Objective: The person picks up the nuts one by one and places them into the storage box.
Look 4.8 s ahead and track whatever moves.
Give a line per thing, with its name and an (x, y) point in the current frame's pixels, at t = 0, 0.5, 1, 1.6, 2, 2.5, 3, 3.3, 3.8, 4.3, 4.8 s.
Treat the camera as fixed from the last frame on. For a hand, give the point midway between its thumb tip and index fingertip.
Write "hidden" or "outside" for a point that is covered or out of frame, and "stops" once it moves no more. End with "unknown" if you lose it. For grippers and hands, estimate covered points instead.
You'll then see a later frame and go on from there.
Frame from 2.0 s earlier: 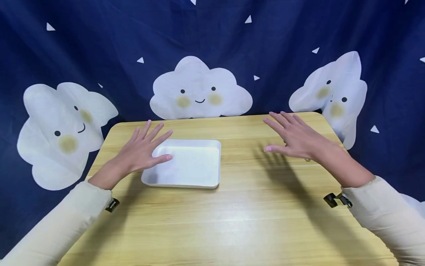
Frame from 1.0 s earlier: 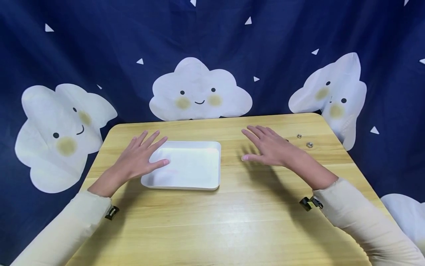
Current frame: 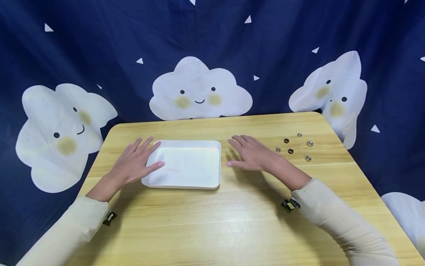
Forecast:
white rectangular storage tray: (183, 164) (183, 164) (183, 164) (183, 164) (183, 164) (182, 164) (183, 165) (183, 164) (184, 164) (189, 163) (196, 162)
right hand: (227, 151) (221, 157) (217, 161) (218, 165) (218, 165) (219, 166) (218, 167) (219, 166) (219, 166) (224, 163) (231, 162)

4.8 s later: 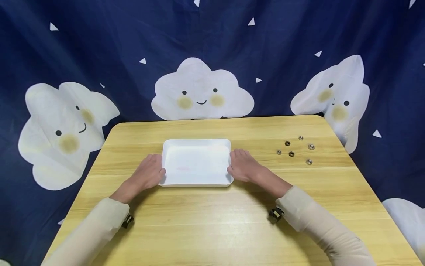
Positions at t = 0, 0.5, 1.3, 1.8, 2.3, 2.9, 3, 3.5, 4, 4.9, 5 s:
white rectangular storage tray: (197, 163) (203, 162) (212, 161) stops
left hand: (159, 167) (166, 167) (175, 164) (175, 165) stops
right hand: (232, 164) (237, 162) (247, 160) (247, 160) (245, 159) (249, 155) (252, 154) (265, 152) (271, 151) (277, 152) (277, 152)

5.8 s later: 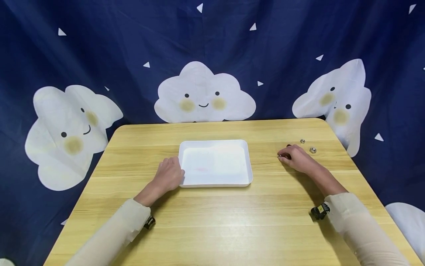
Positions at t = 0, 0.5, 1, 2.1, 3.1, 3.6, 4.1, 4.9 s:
small metal nut: (280, 155) (279, 156) (279, 155) (270, 147) (252, 143) (238, 145) (229, 149) (220, 155)
right hand: (278, 156) (278, 159) (277, 157) (268, 147) (251, 144) (237, 146) (227, 150) (219, 156)

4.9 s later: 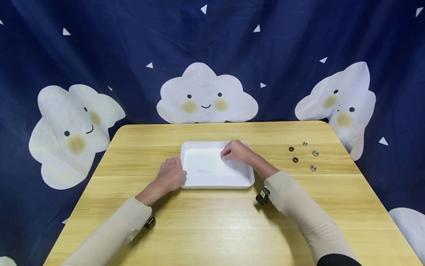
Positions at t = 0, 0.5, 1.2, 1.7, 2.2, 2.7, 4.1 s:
right hand: (221, 157) (222, 159) (222, 160) (222, 161) (223, 160) (225, 155) (255, 146)

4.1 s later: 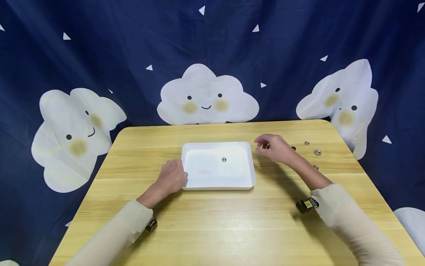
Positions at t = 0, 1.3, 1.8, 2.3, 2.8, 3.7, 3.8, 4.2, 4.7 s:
right hand: (256, 146) (282, 151) (287, 152) (293, 155) (296, 157) stops

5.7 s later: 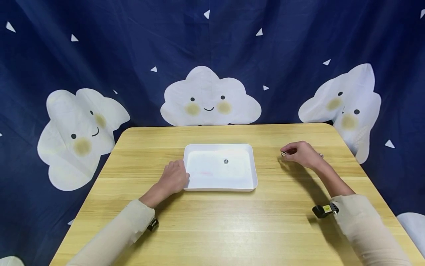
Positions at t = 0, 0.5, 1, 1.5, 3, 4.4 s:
small metal nut: (284, 154) (274, 152) (268, 149) (262, 149) (237, 155) (232, 159)
right hand: (282, 155) (273, 151) (268, 149) (261, 149) (236, 156) (232, 160)

